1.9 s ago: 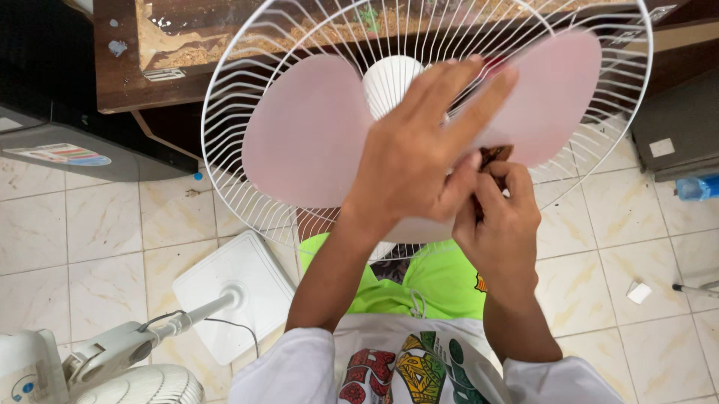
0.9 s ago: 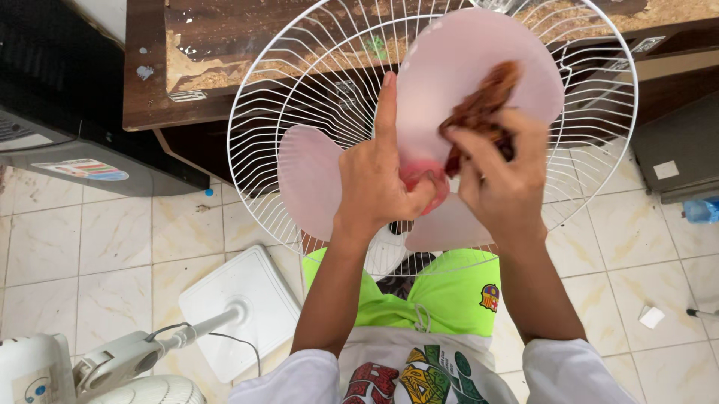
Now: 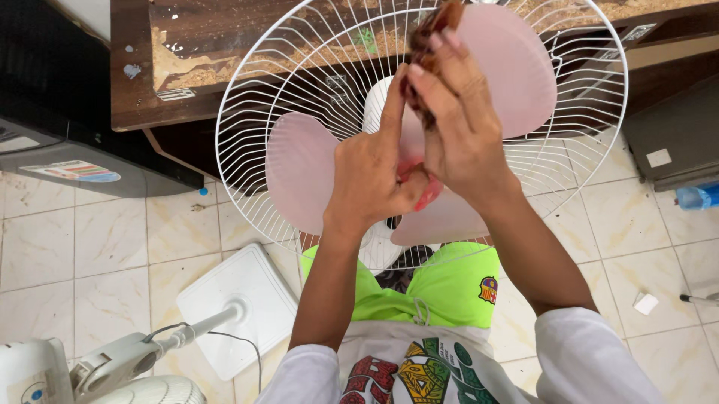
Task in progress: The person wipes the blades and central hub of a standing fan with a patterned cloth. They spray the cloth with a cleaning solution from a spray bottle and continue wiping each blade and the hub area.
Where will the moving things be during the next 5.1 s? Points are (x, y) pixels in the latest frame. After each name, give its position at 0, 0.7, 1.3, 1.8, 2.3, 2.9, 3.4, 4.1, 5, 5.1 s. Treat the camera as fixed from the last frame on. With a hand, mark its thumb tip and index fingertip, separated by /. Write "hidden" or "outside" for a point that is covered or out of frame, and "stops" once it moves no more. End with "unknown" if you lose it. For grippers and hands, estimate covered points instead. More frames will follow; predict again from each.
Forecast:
brown and red patterned cloth: (430, 50) (428, 125) (460, 125) (422, 130) (400, 133) (395, 158) (395, 150) (531, 148) (483, 162) (494, 157)
left hand: (419, 173)/(391, 72) (416, 176)/(397, 66) (418, 173)/(392, 70) (415, 171)/(388, 64) (412, 177)/(381, 72) (406, 180)/(377, 68) (407, 180)/(380, 69) (377, 144)/(344, 70) (396, 109)/(402, 89) (395, 107)/(401, 88)
right hand: (431, 101)/(429, 71) (445, 155)/(423, 136) (472, 146)/(457, 117) (443, 169)/(421, 147) (421, 157)/(404, 126) (424, 183)/(398, 165) (436, 185)/(408, 163) (544, 151)/(545, 134) (492, 101)/(464, 100) (524, 88)/(493, 83)

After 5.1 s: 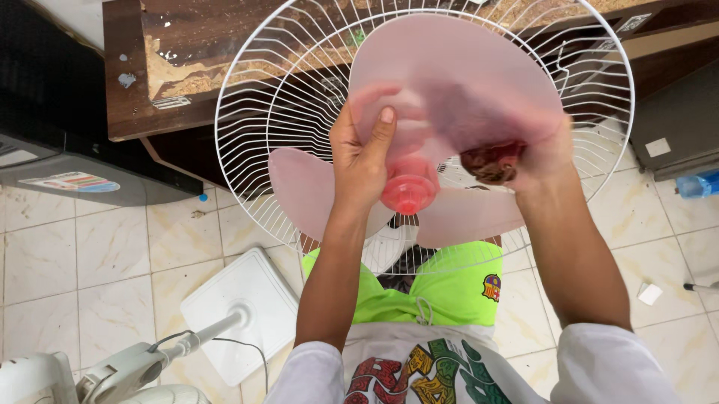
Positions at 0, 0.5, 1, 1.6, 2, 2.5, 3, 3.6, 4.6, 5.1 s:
brown and red patterned cloth: (490, 155) (520, 155) (567, 111) (451, 113) (496, 70) (437, 126) (408, 128) (422, 109) (412, 135) (435, 69)
left hand: (389, 108)/(395, 89) (405, 114)/(408, 97) (381, 110)/(384, 91) (398, 115)/(401, 100) (395, 108)/(398, 90) (382, 106)/(402, 83) (360, 98)/(420, 86) (372, 94)/(404, 53) (371, 100)/(404, 60) (375, 107)/(410, 64)
right hand: (518, 85)/(487, 81) (562, 66)/(525, 60) (599, 135)/(612, 97) (444, 147)/(452, 127) (477, 103)/(484, 92) (435, 150)/(428, 132) (418, 171)/(401, 139) (416, 150)/(404, 120) (413, 162)/(399, 148) (423, 120)/(426, 95)

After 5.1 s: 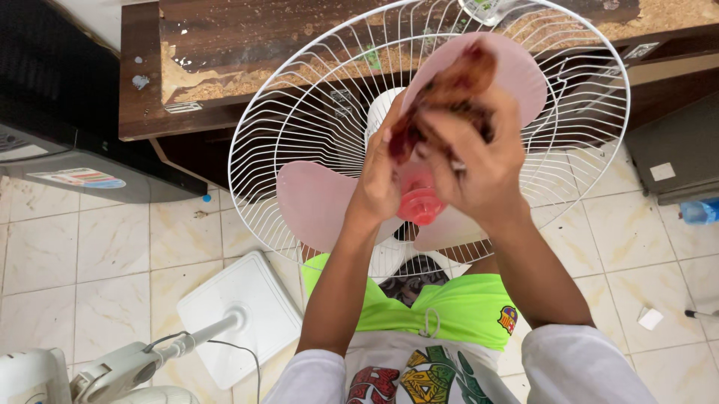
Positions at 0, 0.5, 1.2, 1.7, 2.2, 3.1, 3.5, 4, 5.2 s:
brown and red patterned cloth: (449, 92) (468, 74) (447, 140) (456, 134) (449, 123) (485, 76) (486, 74) (496, 68) (368, 108)
pink three-blade fan propeller: (419, 198) (425, 195) (425, 198) (426, 199) (425, 195) (425, 196) (408, 184) (412, 184) (417, 201)
left hand: (389, 127)/(425, 85) (392, 128)/(426, 81) (403, 139)/(439, 88) (407, 147)/(445, 93) (398, 141)/(437, 90) (394, 144)/(430, 94) (379, 94)/(408, 116) (376, 91)/(400, 121) (363, 138)/(354, 103)
right hand: (435, 140)/(439, 117) (452, 110)/(456, 87) (439, 169)/(432, 154) (442, 159)/(445, 146) (435, 149)/(438, 135) (457, 119)/(473, 94) (469, 102)/(473, 78) (483, 107)/(483, 82) (502, 89)/(514, 48)

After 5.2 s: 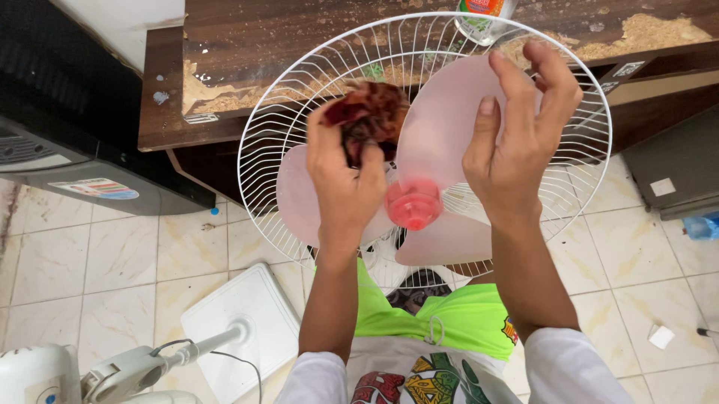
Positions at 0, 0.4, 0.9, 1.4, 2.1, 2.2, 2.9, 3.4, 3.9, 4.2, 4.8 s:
brown and red patterned cloth: (368, 118) (435, 128) (403, 144) (405, 162) (568, 196) (553, 181) (418, 192) (399, 181) (393, 155) (466, 104) (475, 106)
pink three-blade fan propeller: (413, 202) (414, 203) (416, 208) (420, 208) (429, 199) (427, 198) (418, 204) (407, 197) (404, 199) (414, 199) (420, 198)
left hand: (363, 145)/(355, 113) (414, 111)/(436, 109) (373, 103)/(434, 121) (374, 167)/(394, 156) (479, 212)/(457, 123) (465, 209)/(457, 121) (397, 129)/(391, 90) (367, 121)/(377, 91) (358, 125)/(369, 94) (369, 133)/(384, 101) (396, 118)/(415, 90)
right hand: (488, 101)/(496, 66) (480, 86)/(487, 61) (480, 87)/(488, 65) (497, 109)/(495, 71) (583, 184)/(610, 162) (564, 154)/(578, 143) (417, 201)/(417, 184) (412, 200)/(399, 178) (404, 176)/(395, 143) (473, 123)/(473, 82) (482, 136)/(474, 94)

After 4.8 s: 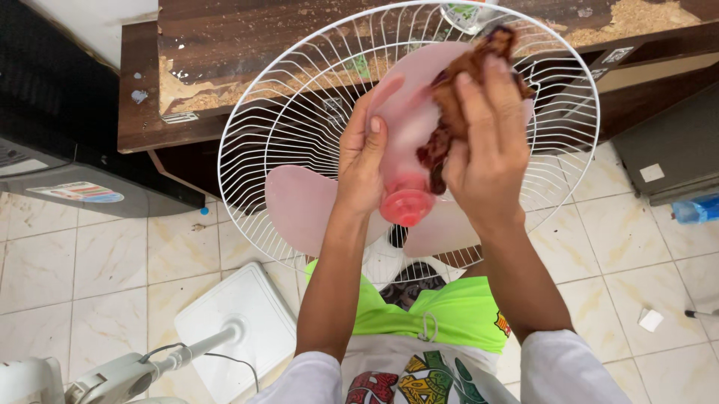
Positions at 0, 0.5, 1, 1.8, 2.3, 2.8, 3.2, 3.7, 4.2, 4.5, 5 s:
brown and red patterned cloth: (461, 101) (439, 193) (429, 194) (470, 238) (484, 123) (413, 159) (429, 99) (429, 77) (448, 79) (449, 141) (416, 140)
left hand: (378, 115)/(398, 85) (399, 137)/(429, 76) (413, 221)/(398, 170) (457, 237)/(451, 189) (341, 132)/(376, 122) (344, 130)/(379, 139) (378, 128)/(387, 152) (386, 125)/(399, 151) (383, 121)/(398, 153) (383, 124)/(403, 144) (365, 122)/(380, 153)
right hand: (469, 132)/(458, 88) (448, 209)/(431, 177) (423, 222)/(411, 192) (464, 230)/(468, 211) (471, 140)/(509, 91) (416, 177)/(406, 143) (397, 151)/(405, 98) (396, 154)/(406, 92) (413, 130)/(424, 77) (432, 169)/(446, 120) (392, 205)/(391, 151)

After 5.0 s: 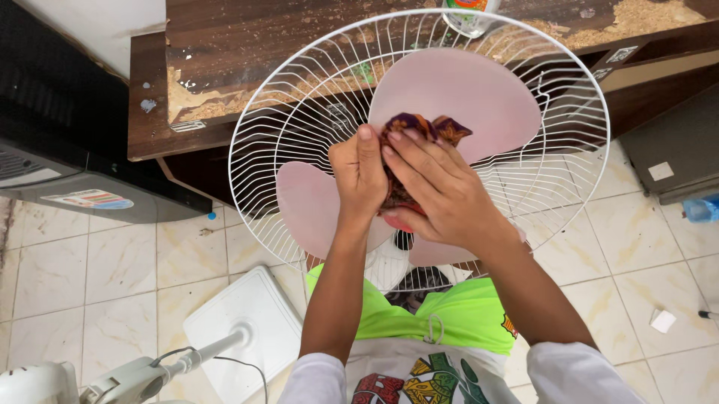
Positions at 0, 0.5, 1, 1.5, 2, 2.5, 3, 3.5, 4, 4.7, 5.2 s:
brown and red patterned cloth: (416, 140) (464, 105) (423, 112) (431, 110) (471, 72) (490, 80) (580, 133) (503, 115) (468, 111) (480, 124) (517, 112)
left hand: (365, 125)/(381, 154) (375, 125)/(406, 143) (393, 116)/(405, 148) (389, 111)/(403, 82) (400, 127)/(410, 84) (420, 134)/(431, 91) (401, 117)/(425, 104) (427, 134)/(442, 119) (419, 135)/(433, 128) (416, 144)/(431, 116) (414, 146)/(395, 84)
right hand: (394, 205)/(391, 152) (432, 162)/(439, 112) (431, 143)/(416, 113) (447, 133)/(430, 108) (475, 99)/(480, 64) (488, 103)/(499, 66) (598, 149)/(615, 115) (539, 147)/(503, 96) (490, 116)/(460, 93) (570, 92)/(515, 55) (599, 95)/(517, 50)

